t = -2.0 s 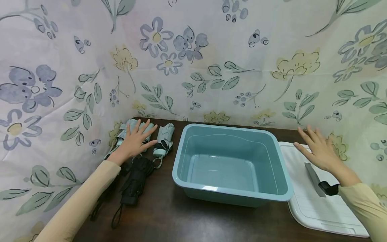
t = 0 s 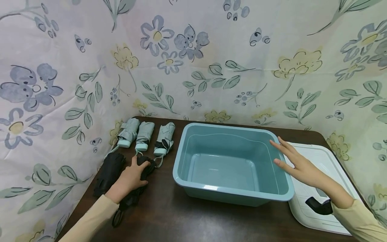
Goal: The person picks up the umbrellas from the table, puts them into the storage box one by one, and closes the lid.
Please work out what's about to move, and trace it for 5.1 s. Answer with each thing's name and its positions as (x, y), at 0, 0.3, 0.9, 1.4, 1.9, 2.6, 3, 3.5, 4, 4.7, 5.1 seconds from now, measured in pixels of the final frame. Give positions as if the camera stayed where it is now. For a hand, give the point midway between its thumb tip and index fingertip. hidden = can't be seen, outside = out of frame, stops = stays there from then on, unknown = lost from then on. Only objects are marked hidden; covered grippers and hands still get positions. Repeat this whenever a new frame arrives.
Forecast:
black folded umbrella: (137, 180) (137, 180) (138, 176) (145, 168) (152, 159) (164, 144) (173, 142) (181, 139) (195, 136) (213, 143) (218, 147)
left hand: (146, 173) (146, 173) (146, 167) (151, 160) (157, 148) (166, 134) (175, 127) (184, 122) (198, 119) (216, 129) (222, 132)

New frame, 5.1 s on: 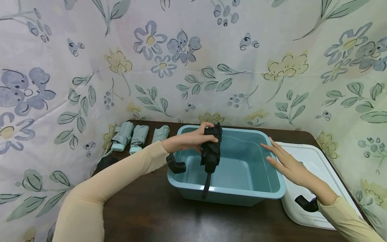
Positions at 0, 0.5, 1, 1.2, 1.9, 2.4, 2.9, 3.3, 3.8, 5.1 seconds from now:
black folded umbrella: (212, 148) (220, 155) (229, 160) (233, 163) (242, 169) (247, 172) stops
left hand: (215, 133) (227, 142) (237, 147) (239, 150) (248, 159) (252, 164) (252, 166) (252, 166) (254, 168) (242, 161)

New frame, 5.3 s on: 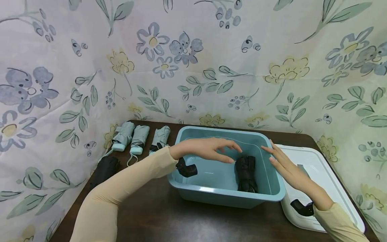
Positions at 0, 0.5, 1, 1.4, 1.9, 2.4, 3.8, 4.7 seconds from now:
left hand: (237, 158) (225, 155) (212, 150) (196, 148) (175, 148) (158, 155) (128, 171) (113, 175)

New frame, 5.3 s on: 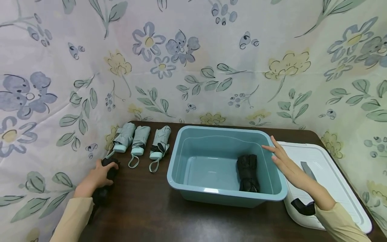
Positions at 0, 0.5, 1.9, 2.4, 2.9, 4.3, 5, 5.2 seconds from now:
black folded umbrella: (105, 180) (104, 180) (119, 165) (128, 161) (136, 160) (156, 152) (168, 149) (172, 149)
left hand: (113, 176) (110, 175) (126, 162) (133, 155) (140, 151) (160, 141) (173, 138) (177, 137)

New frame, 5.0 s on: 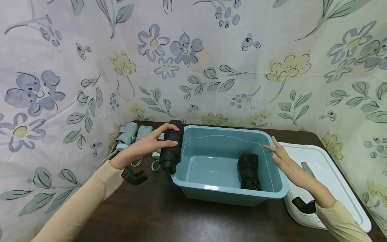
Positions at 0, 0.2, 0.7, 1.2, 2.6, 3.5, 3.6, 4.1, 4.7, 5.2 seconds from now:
black folded umbrella: (172, 147) (176, 147) (187, 147) (199, 149) (226, 163) (231, 171) stops
left hand: (176, 136) (180, 136) (193, 137) (207, 141) (234, 156) (238, 167) (238, 166) (238, 165) (239, 156) (233, 150)

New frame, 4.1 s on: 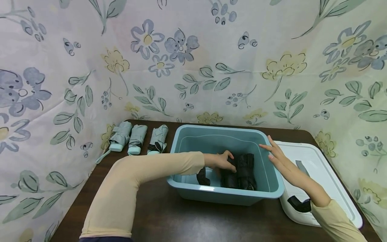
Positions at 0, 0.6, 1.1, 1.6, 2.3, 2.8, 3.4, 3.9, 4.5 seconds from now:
left hand: (235, 165) (236, 156) (230, 151) (218, 141) (197, 130) (179, 122) (169, 131) (168, 136) (166, 140)

